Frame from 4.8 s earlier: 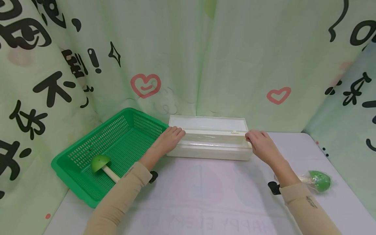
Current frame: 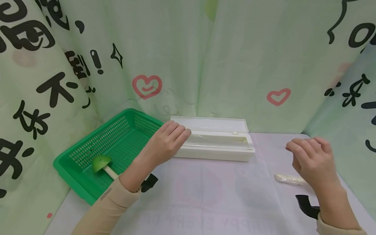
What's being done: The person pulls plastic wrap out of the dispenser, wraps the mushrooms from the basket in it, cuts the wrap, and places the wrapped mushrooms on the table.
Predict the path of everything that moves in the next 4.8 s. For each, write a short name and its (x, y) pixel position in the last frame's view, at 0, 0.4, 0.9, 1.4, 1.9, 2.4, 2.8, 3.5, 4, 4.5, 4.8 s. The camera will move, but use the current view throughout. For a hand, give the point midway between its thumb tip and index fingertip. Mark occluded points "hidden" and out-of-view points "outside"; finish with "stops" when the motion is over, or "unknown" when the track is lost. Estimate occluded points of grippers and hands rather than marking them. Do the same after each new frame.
clear plastic wrap: (227, 142) (232, 141) (236, 144) (235, 168) (221, 181) (218, 184) (217, 184) (215, 183) stops
left hand: (191, 133) (203, 135) (214, 146) (211, 184) (196, 211) (195, 220) (192, 215) (181, 200) (130, 144) (111, 153) (110, 165)
right hand: (295, 145) (300, 140) (300, 138) (295, 175) (267, 215) (260, 226) (259, 218) (260, 211) stops

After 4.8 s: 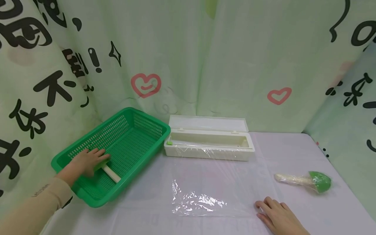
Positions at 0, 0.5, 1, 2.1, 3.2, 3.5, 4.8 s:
green-capped toy mushroom: (103, 166) (103, 166) (107, 151) (167, 140) (215, 182) (212, 190) (211, 192)
left hand: (109, 164) (110, 160) (113, 147) (172, 138) (212, 179) (210, 189) (208, 191)

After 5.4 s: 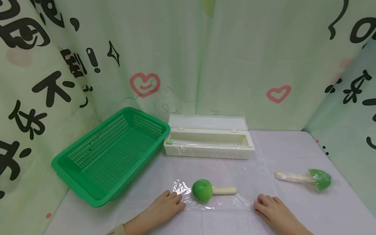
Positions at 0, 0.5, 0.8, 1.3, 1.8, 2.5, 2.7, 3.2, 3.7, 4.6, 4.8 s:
green-capped toy mushroom: (210, 191) (208, 186) (207, 179) (208, 172) (207, 169) (207, 169) (207, 169) (207, 166) (208, 165) stops
clear plastic wrap: (214, 180) (214, 176) (215, 171) (215, 168) (214, 167) (213, 165) (212, 164) (212, 161) (212, 159) stops
left hand: (186, 206) (185, 196) (184, 180) (188, 161) (192, 162) (198, 160) (204, 166) (204, 162) (208, 163) (211, 166) (208, 160)
right hand: (258, 210) (259, 194) (256, 182) (250, 171) (246, 173) (232, 171) (225, 175) (221, 169) (217, 167) (219, 164) (219, 164)

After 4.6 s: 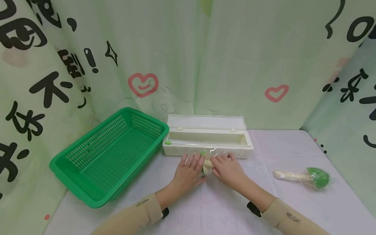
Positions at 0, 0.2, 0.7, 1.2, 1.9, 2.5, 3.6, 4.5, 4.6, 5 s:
green-capped toy mushroom: (209, 164) (208, 163) (209, 159) (211, 154) (214, 150) (214, 142) (215, 130) (218, 127) (219, 128) (221, 129)
clear plastic wrap: (211, 157) (211, 156) (211, 154) (212, 150) (214, 146) (216, 140) (219, 132) (222, 131) (223, 131) (225, 133)
left hand: (209, 165) (207, 159) (206, 156) (207, 152) (210, 149) (210, 141) (212, 132) (216, 128) stops
right hand: (218, 164) (218, 164) (224, 161) (228, 153) (232, 152) (232, 143) (235, 132) (241, 129) (241, 129) (245, 131)

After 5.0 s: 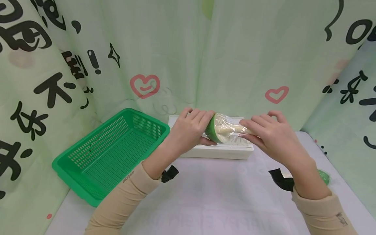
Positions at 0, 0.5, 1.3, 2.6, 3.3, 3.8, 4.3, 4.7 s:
green-capped toy mushroom: (222, 129) (226, 127) (229, 140) (212, 197) (211, 190) (212, 184) (212, 178) (212, 176)
clear plastic wrap: (226, 133) (231, 132) (234, 141) (214, 175) (213, 170) (213, 166) (214, 163) (213, 161)
left hand: (219, 129) (222, 127) (224, 140) (209, 197) (209, 190) (208, 182) (200, 177) (209, 175)
right hand: (245, 131) (250, 130) (253, 143) (226, 197) (225, 188) (223, 185) (223, 179) (223, 177)

